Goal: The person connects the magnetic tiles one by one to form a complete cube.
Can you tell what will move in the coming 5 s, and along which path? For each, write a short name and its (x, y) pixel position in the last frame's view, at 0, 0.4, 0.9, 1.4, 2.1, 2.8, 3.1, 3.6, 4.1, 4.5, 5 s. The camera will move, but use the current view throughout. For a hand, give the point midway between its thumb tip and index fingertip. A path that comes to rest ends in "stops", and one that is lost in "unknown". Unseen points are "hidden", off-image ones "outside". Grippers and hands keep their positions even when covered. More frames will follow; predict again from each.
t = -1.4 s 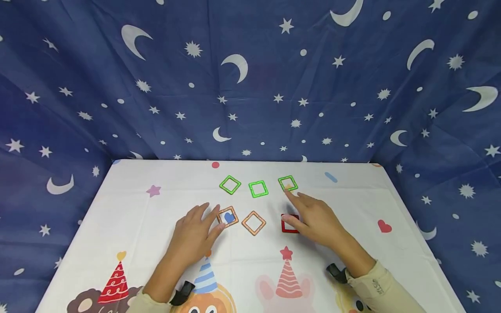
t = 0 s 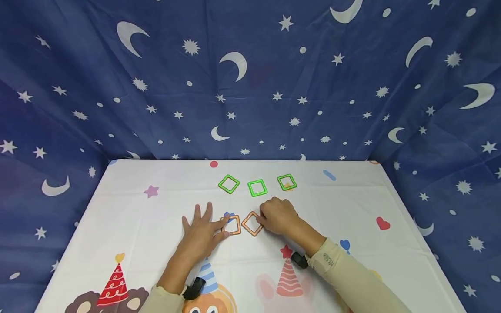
orange square magnetic tile: (231, 225) (231, 225) (231, 225) (232, 226) (236, 225) (237, 229) (238, 230) (238, 229) (237, 229) (238, 230) (242, 232)
orange square magnetic tile with blue back: (253, 223) (255, 216) (257, 215) (251, 215) (246, 216) (245, 217) stops
left hand: (228, 225) (228, 226) (227, 226) (227, 226) (229, 224) (232, 232) (233, 234) (232, 231) (233, 230) (234, 233) (235, 234)
right hand: (261, 220) (264, 214) (258, 216) (252, 218) (246, 219) stops

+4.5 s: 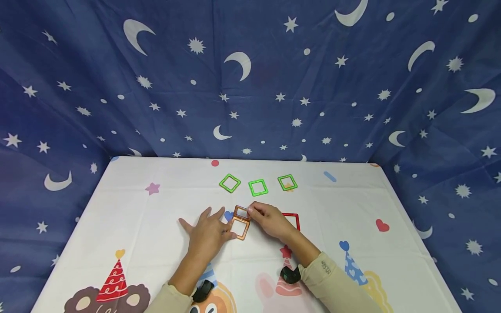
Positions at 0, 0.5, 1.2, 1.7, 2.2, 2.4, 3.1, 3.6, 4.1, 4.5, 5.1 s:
orange square magnetic tile: (239, 229) (242, 231) (243, 232) (244, 235) (244, 234) (244, 234) (245, 233) (245, 233) (243, 234) (246, 235) (248, 234)
left hand: (234, 231) (236, 233) (234, 230) (234, 230) (238, 232) (238, 235) (240, 235) (240, 234) (235, 217) (237, 220) (238, 224)
right hand: (247, 214) (245, 216) (248, 217) (251, 219) (251, 220) (252, 221) (251, 220) (251, 220) (248, 221) (248, 219) (255, 207)

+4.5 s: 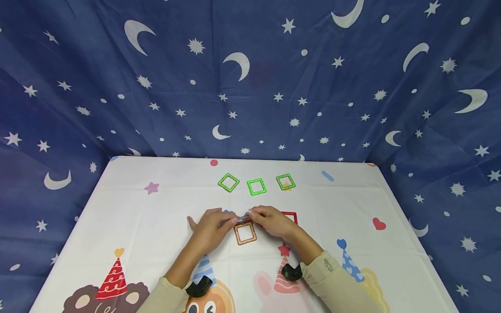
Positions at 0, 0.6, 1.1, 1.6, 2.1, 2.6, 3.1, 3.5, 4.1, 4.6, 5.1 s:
red square magnetic tile: (290, 219) (290, 219) (290, 219) (289, 220) (289, 218) (273, 209) (255, 207) (252, 208) (249, 211) stops
right hand: (247, 218) (253, 206) (287, 204) (287, 214) (289, 215) (277, 211) (259, 207) (258, 209) (254, 212) stops

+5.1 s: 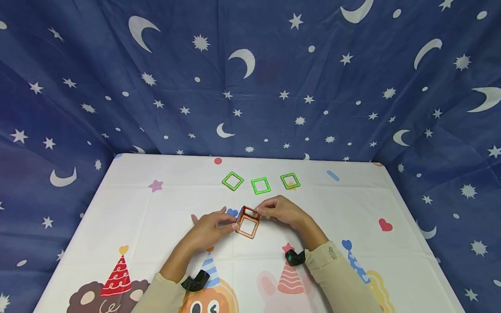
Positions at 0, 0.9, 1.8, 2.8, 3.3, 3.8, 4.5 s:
orange square magnetic tile: (248, 227) (248, 227) (256, 233) (257, 233) (256, 234) (252, 227) (248, 221)
orange square magnetic tile with blue back: (240, 217) (239, 219) (247, 237) (248, 236) (248, 237) (243, 231) (242, 228)
left hand: (237, 225) (240, 212) (243, 216) (246, 222) (246, 224) (240, 218) (237, 215)

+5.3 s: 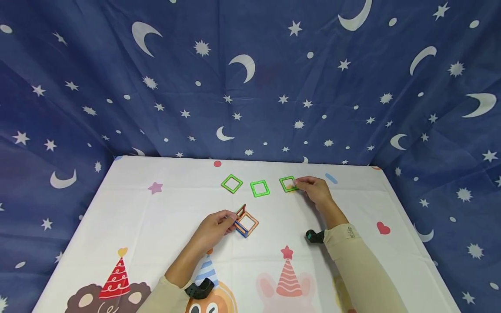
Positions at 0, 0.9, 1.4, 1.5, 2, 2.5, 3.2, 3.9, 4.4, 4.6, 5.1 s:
green square magnetic tile: (289, 184) (291, 188) (289, 194) (288, 195) (276, 203) (259, 207) (254, 211) (253, 212) (253, 212) (250, 211) (248, 212)
right hand: (294, 181) (296, 187) (294, 192) (292, 193) (277, 206) (261, 209) (256, 213) (254, 217) (257, 216) (256, 213) (253, 211)

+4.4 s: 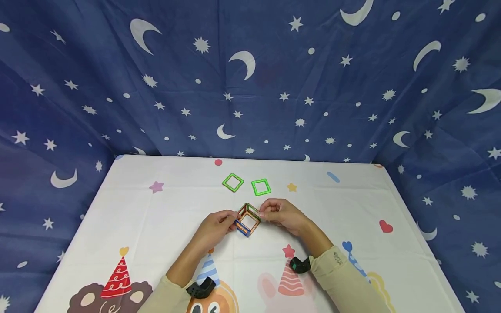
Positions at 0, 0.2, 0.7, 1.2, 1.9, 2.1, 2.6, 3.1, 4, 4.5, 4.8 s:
right hand: (259, 215) (257, 212) (254, 210) (254, 210) (253, 210) (253, 210) (253, 210) (253, 210) (253, 210) (255, 202) (262, 189)

